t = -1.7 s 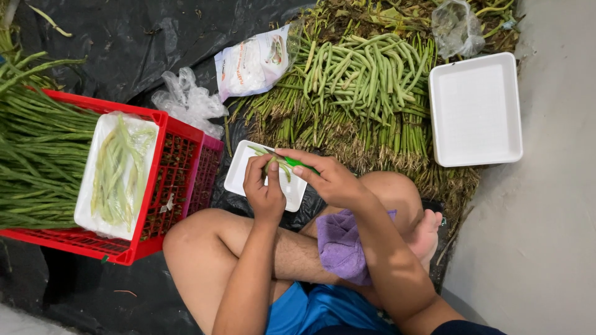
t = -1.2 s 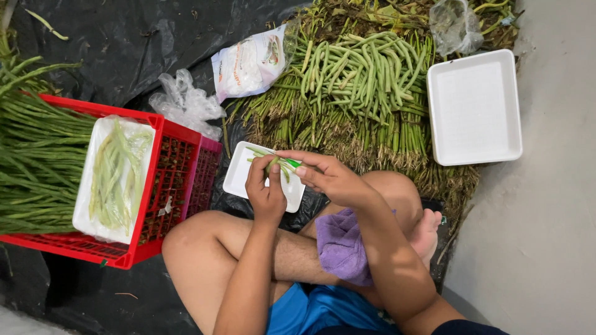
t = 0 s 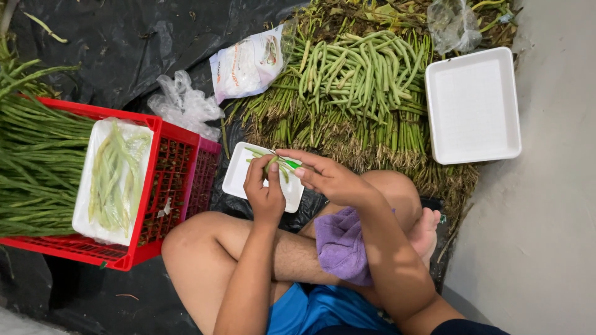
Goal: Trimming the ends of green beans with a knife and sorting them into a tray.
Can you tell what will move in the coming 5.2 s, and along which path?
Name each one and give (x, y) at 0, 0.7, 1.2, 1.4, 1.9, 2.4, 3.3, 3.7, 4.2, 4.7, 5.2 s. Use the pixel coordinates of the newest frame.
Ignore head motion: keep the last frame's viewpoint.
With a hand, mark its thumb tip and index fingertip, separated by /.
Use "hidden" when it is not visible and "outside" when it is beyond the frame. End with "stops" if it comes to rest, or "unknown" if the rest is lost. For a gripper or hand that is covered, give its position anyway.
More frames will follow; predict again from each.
green-handled knife: (292, 165) (294, 166) (294, 166) (294, 164) (291, 158) (303, 138) (307, 130) (314, 130) (314, 132) (319, 126) (319, 143)
right hand: (300, 169)/(280, 151) (301, 176)/(283, 158) (302, 172)/(279, 157) (301, 168)/(280, 153) (296, 162)/(279, 146) (307, 143)/(291, 123) (310, 137)/(302, 108) (314, 136)/(311, 117) (317, 137)/(308, 114) (321, 133)/(321, 99) (300, 153)/(307, 148)

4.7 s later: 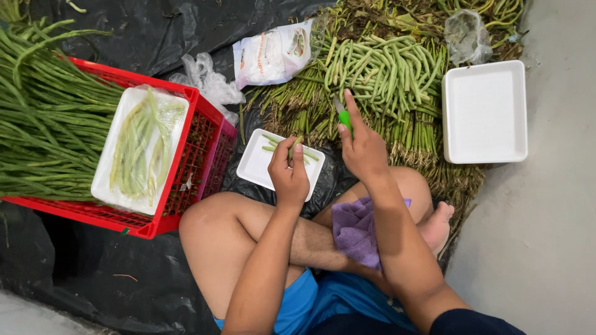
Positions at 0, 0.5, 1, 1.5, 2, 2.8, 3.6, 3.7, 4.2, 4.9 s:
green-handled knife: (345, 118) (339, 136) (318, 149) (325, 146) (340, 130) (349, 126) (335, 141) (338, 142) (335, 143) (333, 141)
long green bean: (293, 149) (299, 149) (287, 156) (266, 157) (277, 150) (284, 148) (287, 168) (285, 171) stops
left hand: (296, 144)/(304, 140) (302, 144)/(310, 142) (256, 146)/(263, 139) (221, 154)/(228, 148) (213, 157)/(244, 161) (226, 154)/(238, 155) (320, 148)/(328, 140) (322, 148)/(328, 141) (317, 145)/(321, 142) (316, 145)/(320, 146)
right hand: (345, 126)/(350, 93) (319, 145)/(327, 140) (308, 157)/(308, 155) (315, 151)/(315, 152) (329, 133)/(323, 129) (339, 135)/(333, 134) (329, 143)/(322, 142) (332, 145)/(325, 140) (326, 141)/(319, 138) (320, 139)/(319, 142)

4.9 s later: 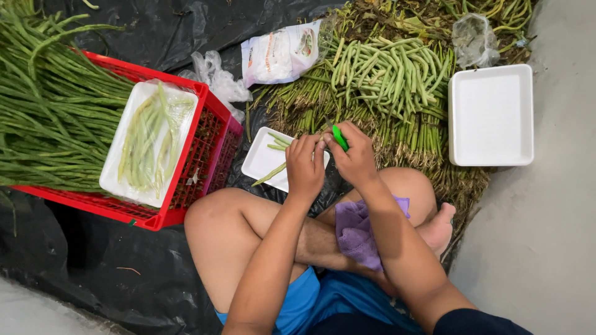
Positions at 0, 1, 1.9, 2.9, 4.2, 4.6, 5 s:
green-handled knife: (339, 138) (341, 133) (344, 132) (328, 132) (322, 143) stops
long green bean: (287, 164) (290, 162) (304, 154) (308, 142) (298, 143) stops
left hand: (322, 140)/(326, 142) (319, 139)/(327, 143) (319, 141)/(328, 146) (308, 138)/(314, 130) (303, 136)/(312, 139) stops
right hand: (326, 135)/(325, 138) (324, 138)/(323, 137) (331, 134)/(328, 134) (329, 136)/(314, 118) (319, 146)/(307, 128) (321, 150)/(309, 131) (322, 151)/(310, 134)

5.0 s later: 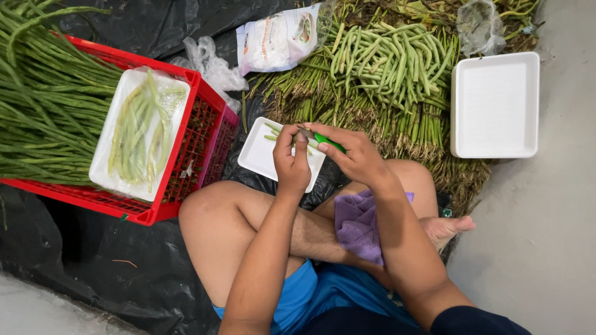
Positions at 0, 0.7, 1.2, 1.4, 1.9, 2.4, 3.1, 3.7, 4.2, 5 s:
long green bean: (296, 137) (297, 137) (297, 140) (297, 140) (301, 140) (298, 142) (274, 145) stops
left hand: (303, 132)/(312, 136) (304, 134)/(313, 137) (305, 134)/(314, 138) (304, 135)/(315, 139) (306, 135)/(314, 139) (306, 135)/(316, 137) (309, 133)/(314, 132) (309, 135)/(314, 131) (314, 134)/(316, 133) (316, 136)/(317, 133)
right hand: (321, 144)/(308, 126) (323, 141)/(307, 124) (323, 143)/(306, 125) (325, 145)/(309, 128) (330, 143)/(313, 128) (332, 146)/(315, 131) (329, 143)/(313, 128) (329, 142)/(316, 128) (332, 140)/(318, 127) (334, 141)/(319, 127)

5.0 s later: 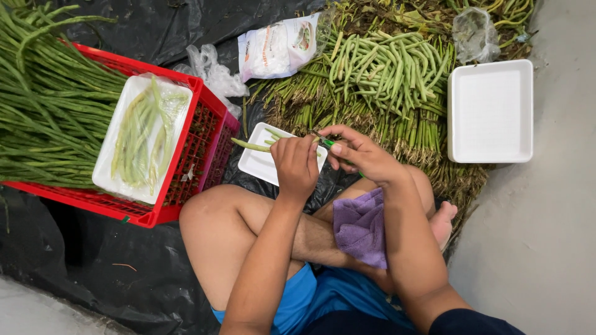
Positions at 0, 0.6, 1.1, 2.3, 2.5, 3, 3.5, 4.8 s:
long green bean: (270, 149) (266, 149) (266, 150) (280, 150) (282, 150) (284, 151) (294, 145) (307, 141)
right hand: (334, 145)/(319, 132) (330, 142)/(318, 129) (329, 141)/(318, 129) (328, 140)/(318, 128) (328, 140)/(318, 128) (320, 142)/(311, 125) (318, 140)/(310, 123) (329, 142)/(316, 131)

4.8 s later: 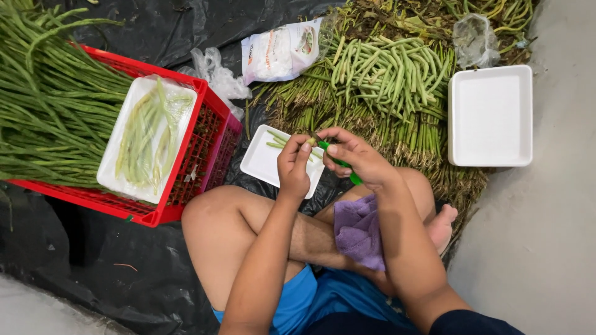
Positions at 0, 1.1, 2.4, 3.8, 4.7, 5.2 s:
long green bean: (308, 143) (303, 142) (306, 167) (303, 175) (296, 150) (296, 148)
left hand: (307, 143)/(316, 146) (301, 141)/(310, 145) (294, 142)/(300, 137) (300, 144)/(309, 144) (299, 143)/(306, 145) (301, 144)/(302, 142)
right hand: (330, 145)/(317, 134) (331, 148)/(316, 132) (314, 154)/(303, 127) (319, 155)/(304, 139) (316, 152)/(301, 136) (321, 150)/(305, 136)

